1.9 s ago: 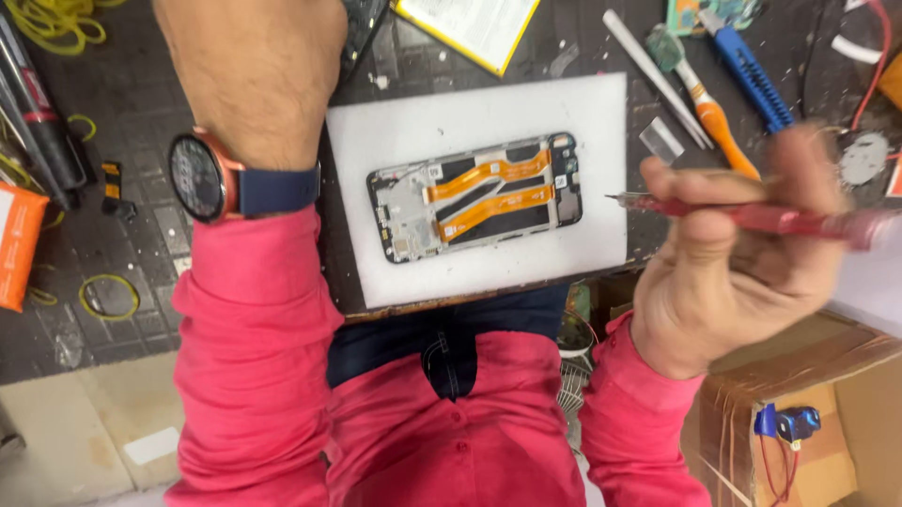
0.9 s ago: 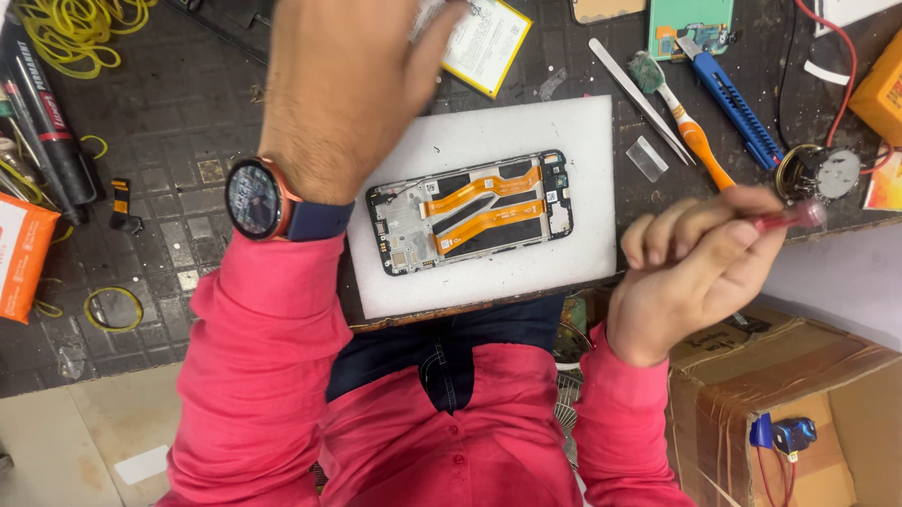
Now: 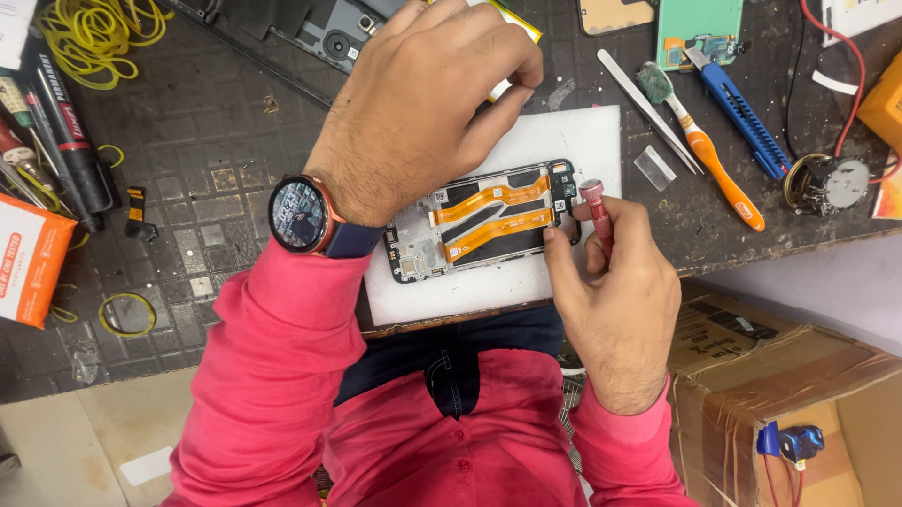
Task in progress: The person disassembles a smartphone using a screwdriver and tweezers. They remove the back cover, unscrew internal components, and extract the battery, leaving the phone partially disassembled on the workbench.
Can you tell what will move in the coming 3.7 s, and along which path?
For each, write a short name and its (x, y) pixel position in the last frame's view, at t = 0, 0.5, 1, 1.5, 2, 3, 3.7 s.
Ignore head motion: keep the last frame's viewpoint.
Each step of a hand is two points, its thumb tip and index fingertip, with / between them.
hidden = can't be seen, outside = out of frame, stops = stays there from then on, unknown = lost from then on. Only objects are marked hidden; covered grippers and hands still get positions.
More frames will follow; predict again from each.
red precision screwdriver: (600, 221) (593, 209) (601, 197) (579, 186) (584, 180) (569, 173) (660, 154)
small black phone speaker cover: (564, 200) (564, 200) (564, 200) (564, 200) (560, 176) (559, 175) (632, 150)
left hand: (509, 89)/(505, 84) (515, 91)/(509, 83) (513, 99)/(508, 86) (509, 102)/(506, 90) (511, 100)/(506, 92) (514, 110)/(509, 99) (541, 129)/(535, 104)
right hand: (552, 233)/(588, 216) (555, 224)/(593, 218) (553, 205)/(587, 201) (549, 188)/(579, 196) (552, 186)/(582, 193) (551, 183)/(588, 187) (635, 158)/(644, 172)

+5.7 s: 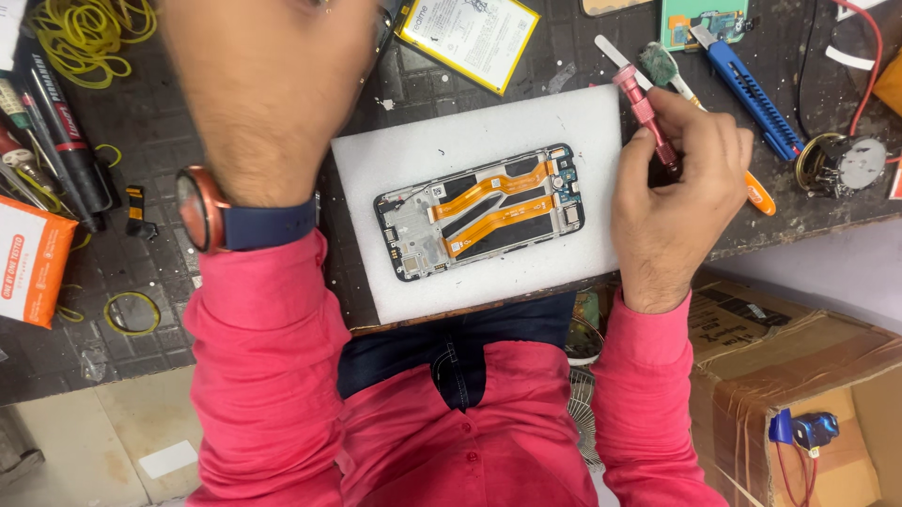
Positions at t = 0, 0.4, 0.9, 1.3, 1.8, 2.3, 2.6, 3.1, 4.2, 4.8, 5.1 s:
red precision screwdriver: (650, 124) (650, 120) (647, 117) (646, 117) (640, 117) (651, 134) (644, 121) (640, 114) (640, 113) (627, 112) (627, 112)
right hand: (651, 136)/(655, 106) (645, 136)/(650, 108) (645, 133)/(648, 110) (643, 133)/(644, 111) (641, 128)/(639, 109) (637, 123)/(645, 102) (642, 124)/(642, 104) (638, 122)/(642, 106) (639, 129)/(641, 106) (697, 129)/(679, 114) (683, 128)/(670, 128)

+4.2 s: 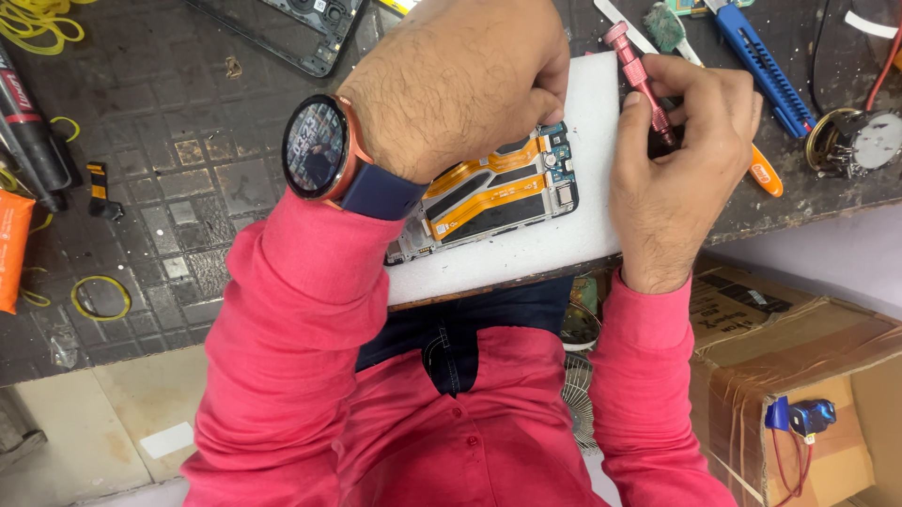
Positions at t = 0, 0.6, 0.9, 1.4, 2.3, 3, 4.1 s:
left hand: (545, 105)/(537, 90) (540, 124)/(520, 110) (501, 164)/(507, 148) (515, 160)/(533, 134) (538, 156)/(558, 121) (546, 145)/(562, 122) (523, 189)/(548, 170)
right hand: (641, 106)/(644, 80) (704, 106)/(685, 89) (689, 105)/(675, 105) (672, 107)/(658, 107) (665, 102)/(657, 97) (666, 102)/(655, 101) (670, 101)/(656, 107)

